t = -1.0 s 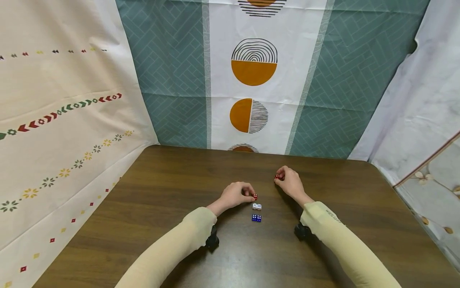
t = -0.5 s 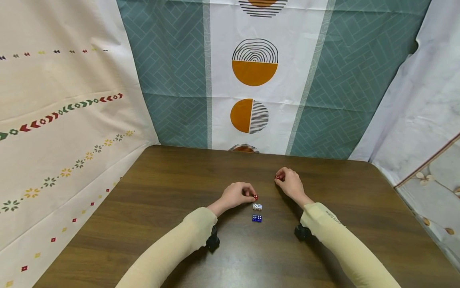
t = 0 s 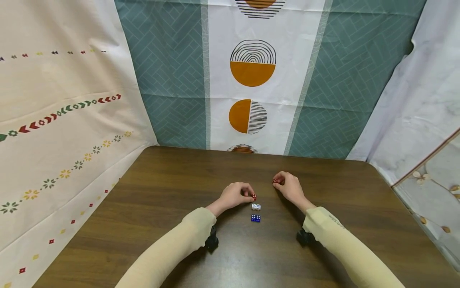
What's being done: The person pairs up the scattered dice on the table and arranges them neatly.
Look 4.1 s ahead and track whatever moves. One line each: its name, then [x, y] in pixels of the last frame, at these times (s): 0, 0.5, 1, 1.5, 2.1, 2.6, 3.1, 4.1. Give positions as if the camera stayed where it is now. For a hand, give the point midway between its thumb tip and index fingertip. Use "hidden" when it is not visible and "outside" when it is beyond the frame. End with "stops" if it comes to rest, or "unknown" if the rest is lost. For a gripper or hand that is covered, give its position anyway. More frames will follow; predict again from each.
red die: [275, 181] [271, 187] [270, 189] [270, 190] [262, 196] [260, 197] stops
right hand: [272, 183] [269, 189] [267, 191] [267, 192] [260, 197] stops

